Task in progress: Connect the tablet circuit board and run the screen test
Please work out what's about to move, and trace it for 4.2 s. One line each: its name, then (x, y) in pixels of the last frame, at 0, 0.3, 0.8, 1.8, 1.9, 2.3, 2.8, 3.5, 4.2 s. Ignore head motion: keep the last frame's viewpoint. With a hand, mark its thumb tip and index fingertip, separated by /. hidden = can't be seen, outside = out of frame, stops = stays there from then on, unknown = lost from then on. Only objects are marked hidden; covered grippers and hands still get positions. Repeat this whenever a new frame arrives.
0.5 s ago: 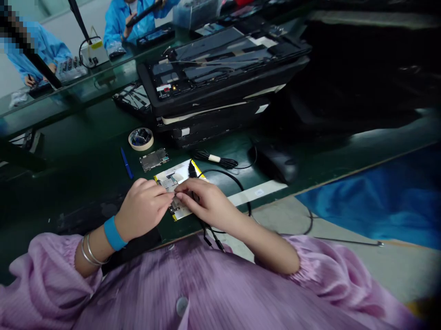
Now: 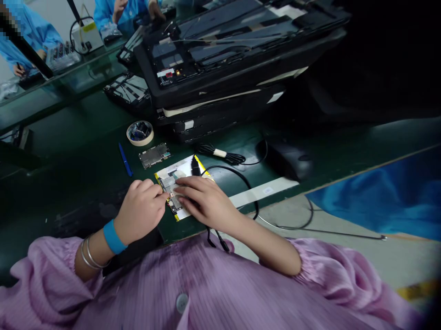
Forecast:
black tablet screen panel: (102, 231) (102, 231) (102, 231) (102, 231) (102, 231) (102, 231) (102, 231) (102, 231) (120, 231)
left hand: (165, 198)/(168, 198) (165, 199)/(168, 199) (166, 199)/(167, 201) (165, 198)/(169, 198) (165, 198)/(169, 198) (165, 197)/(168, 199) (167, 198)/(168, 199) (171, 217)/(171, 197) (55, 261)/(48, 241)
right hand: (181, 196)/(173, 192) (183, 198)/(172, 194) (178, 203)/(170, 201) (187, 197)/(173, 192) (186, 198)/(173, 193) (185, 200)/(171, 195) (187, 197)/(172, 194) (184, 179)/(174, 169) (184, 181)/(175, 171)

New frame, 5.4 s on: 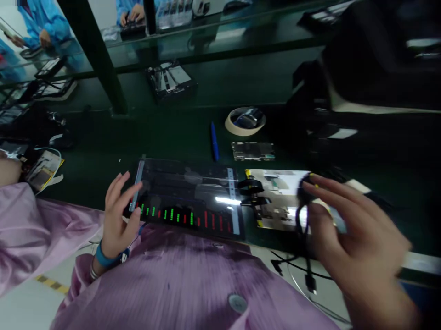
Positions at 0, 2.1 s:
black tablet screen panel: (186, 197) (197, 185)
right hand: (309, 204)/(298, 179) (270, 234)/(260, 211)

